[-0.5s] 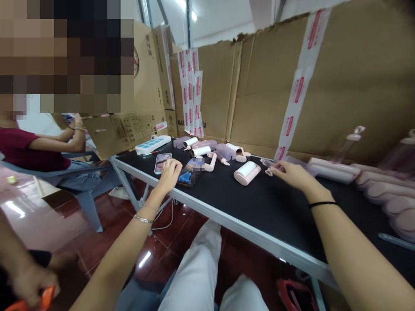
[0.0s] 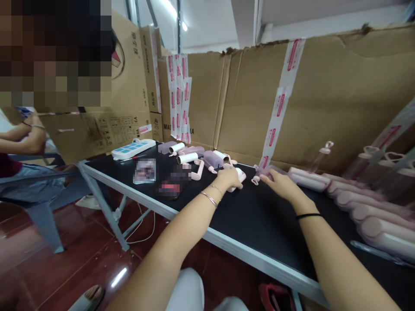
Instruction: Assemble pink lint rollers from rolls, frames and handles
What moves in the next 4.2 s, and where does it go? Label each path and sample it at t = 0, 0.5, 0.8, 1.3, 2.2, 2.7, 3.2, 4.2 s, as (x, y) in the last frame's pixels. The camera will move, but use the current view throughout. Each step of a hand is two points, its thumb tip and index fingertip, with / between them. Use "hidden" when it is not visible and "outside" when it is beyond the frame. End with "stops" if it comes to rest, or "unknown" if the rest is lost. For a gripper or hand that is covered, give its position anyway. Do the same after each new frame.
pink lint roller head with white roll: (237, 177) (241, 164) (244, 154) (244, 155) (245, 144) (283, 154) (280, 171) (270, 164)
translucent pink handle with heart loop: (263, 172) (258, 157) (257, 159) (256, 161) (262, 134) (299, 137) (274, 147) (280, 139)
translucent purple roller cover: (279, 171) (279, 171) (279, 171) (279, 171) (279, 171) (272, 149) (264, 161) (270, 170)
right hand: (340, 174)/(345, 176) (333, 173)/(336, 170) (332, 174)/(333, 173) (332, 174)/(332, 174) (368, 159)/(374, 154) (369, 158)/(367, 169) (353, 175)/(357, 185) (347, 168)/(352, 176)

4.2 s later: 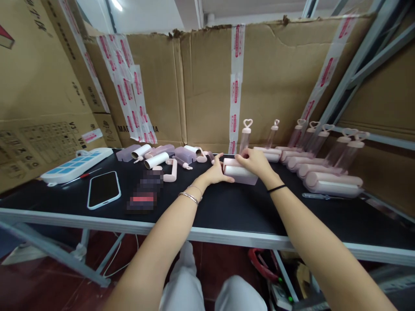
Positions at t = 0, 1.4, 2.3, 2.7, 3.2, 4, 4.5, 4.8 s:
pink lint roller head with white roll: (239, 169) (271, 159) (278, 164) stops
translucent pink handle with heart loop: (245, 139) (278, 139) (281, 144) (286, 141) stops
translucent purple roller cover: (240, 178) (262, 164) (293, 172) (279, 171) stops
pink roller frame: (172, 172) (172, 172) (196, 164) (235, 189) (217, 194) (229, 185) stops
translucent pink handle with heart loop: (211, 157) (211, 157) (211, 157) (211, 157) (211, 157) (207, 154) (245, 161) (242, 166)
translucent pink handle with heart loop: (182, 162) (182, 162) (182, 162) (182, 162) (151, 178) (163, 146) (205, 172) (206, 167)
left hand: (315, 182)/(301, 152) (274, 154)/(274, 150) (281, 158)/(280, 148) (310, 177)/(314, 167) (273, 167)/(267, 160) (260, 144)/(255, 139) (280, 167)/(281, 160) (279, 162)/(275, 159)
right hand: (316, 154)/(321, 160) (352, 157)/(357, 150) (332, 156)/(332, 156) (328, 158)/(327, 158) (307, 160)/(304, 157) (298, 147)/(298, 144) (332, 158)/(330, 154) (328, 162)/(328, 160)

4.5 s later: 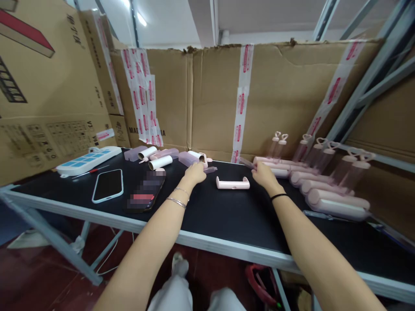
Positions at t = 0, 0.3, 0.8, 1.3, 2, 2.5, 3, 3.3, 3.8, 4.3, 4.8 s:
pink roller frame: (233, 184) (233, 184) (227, 190) (228, 191) (231, 185) stops
translucent pink handle with heart loop: (248, 164) (246, 168) hidden hidden hidden (255, 179) stops
translucent pink handle with heart loop: (209, 170) (210, 166) (201, 177) stops
white lint roll: (161, 162) (161, 162) (161, 162) (150, 165) (250, 159) (244, 156) (238, 146) (209, 131) (188, 132) (174, 139) (201, 160)
round pink end cap: hidden hidden hidden (167, 177) (179, 174) (218, 161) (219, 157) (208, 152) hidden hidden hidden
round pink end cap: hidden hidden (207, 162) (207, 162) (207, 162) (207, 162) (207, 162) (207, 162) (207, 162) (218, 164) (231, 161)
left hand: (281, 172)/(282, 166) (280, 168)/(277, 165) (264, 160)/(263, 152) (247, 164)/(239, 156) (271, 171)/(264, 165) (296, 156)/(298, 155) (301, 154)/(300, 152) (285, 144)/(289, 141) (265, 141)/(270, 139) (257, 146)/(260, 146) (293, 153)/(291, 154)
right hand: (333, 169)/(331, 165) (329, 173)/(330, 171) (305, 180)/(307, 178) (306, 180)/(308, 178) (315, 152)/(317, 154) (304, 159)/(309, 153) (299, 162)/(302, 157) (294, 152)/(296, 148) (288, 148)/(291, 141) (292, 167)/(293, 165) (318, 149)/(314, 150)

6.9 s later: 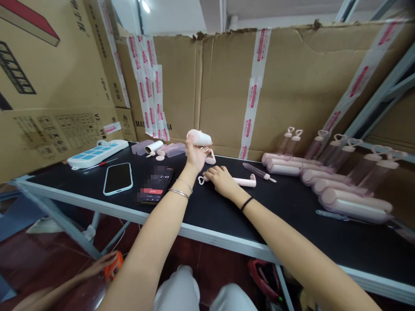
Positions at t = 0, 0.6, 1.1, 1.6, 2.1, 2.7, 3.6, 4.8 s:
pink roller frame: (243, 181) (243, 181) (243, 181) (243, 181) (239, 162) (235, 155) (240, 164) (245, 159)
translucent pink handle with heart loop: (207, 177) (234, 142) (243, 144) (241, 166) (243, 167) hidden hidden hidden
white lint roll: (200, 138) (200, 147) (204, 152) (228, 158) (213, 153) (223, 155) (232, 161) (234, 157)
round pink end cap: (192, 136) (201, 147) hidden hidden hidden hidden hidden hidden
left hand: (266, 129)/(280, 129) (272, 133)/(272, 134) (274, 133)/(285, 133) (303, 151)/(302, 146) (286, 139)/(294, 141) (303, 146)/(300, 136) (315, 154)/(313, 141) (306, 145)/(304, 148)
right hand: (292, 175)/(283, 174) (314, 151)/(311, 150) (330, 147)/(332, 145) (322, 167)/(320, 166) (321, 159)/(314, 159) (313, 157)/(307, 157) (317, 153)/(315, 140) (306, 163)/(309, 160)

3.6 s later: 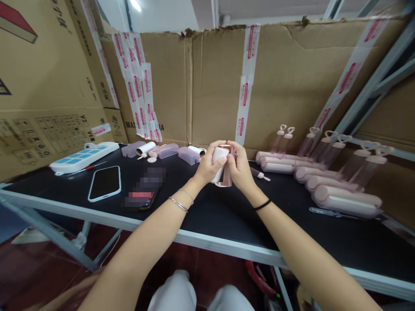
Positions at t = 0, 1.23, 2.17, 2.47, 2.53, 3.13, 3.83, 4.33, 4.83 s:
pink roller frame: (226, 168) (235, 163) (254, 173) (254, 171) (255, 171) (250, 176) (248, 179) (246, 182) (243, 183)
white lint roll: (219, 164) (222, 160) (238, 169) (238, 168) (238, 169) (237, 176) (236, 179) stops
left hand: (306, 155)/(304, 141) (297, 146)/(296, 148) (312, 157)/(304, 154) (313, 162)/(304, 157) (313, 162)/(304, 156) (314, 163)/(305, 156) (311, 158)/(306, 159) (314, 158)/(309, 158) (319, 162)/(305, 151)
right hand: (308, 153)/(306, 141) (297, 164)/(301, 161) (312, 149)/(314, 159) (317, 151)/(316, 158) (317, 151)/(316, 158) (320, 150)/(316, 157) (305, 157)/(307, 157) (311, 153)/(310, 159) (310, 152)/(312, 157)

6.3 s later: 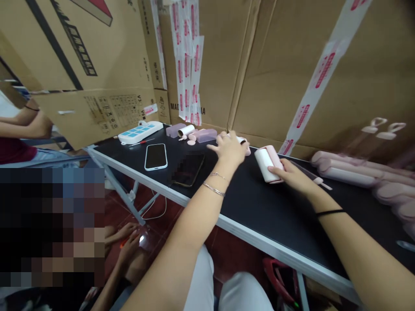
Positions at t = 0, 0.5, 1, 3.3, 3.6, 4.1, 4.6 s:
pink roller frame: (276, 162) (279, 167) (270, 158) (254, 139) (254, 140) (271, 137) (263, 135)
translucent pink handle with heart loop: hidden hidden hidden (266, 143) (264, 144) (277, 144) (269, 143)
white lint roll: (267, 165) (270, 171) (261, 158) (247, 136) (248, 137) (264, 134) (256, 132)
translucent purple roller cover: (250, 134) (250, 134) (250, 134) (250, 134) (250, 134) (232, 126) hidden
left hand: (328, 142)/(316, 134) (337, 145)/(328, 134) (351, 143)/(338, 140) (340, 136)/(335, 137) (343, 139)/(337, 139) (316, 152)/(318, 139) unknown
right hand: (345, 165)/(350, 163) (347, 166)/(350, 164) (350, 159)/(351, 154) (359, 163)/(358, 159) (354, 167)/(353, 161) (368, 165)/(372, 162) (360, 159)/(363, 161)

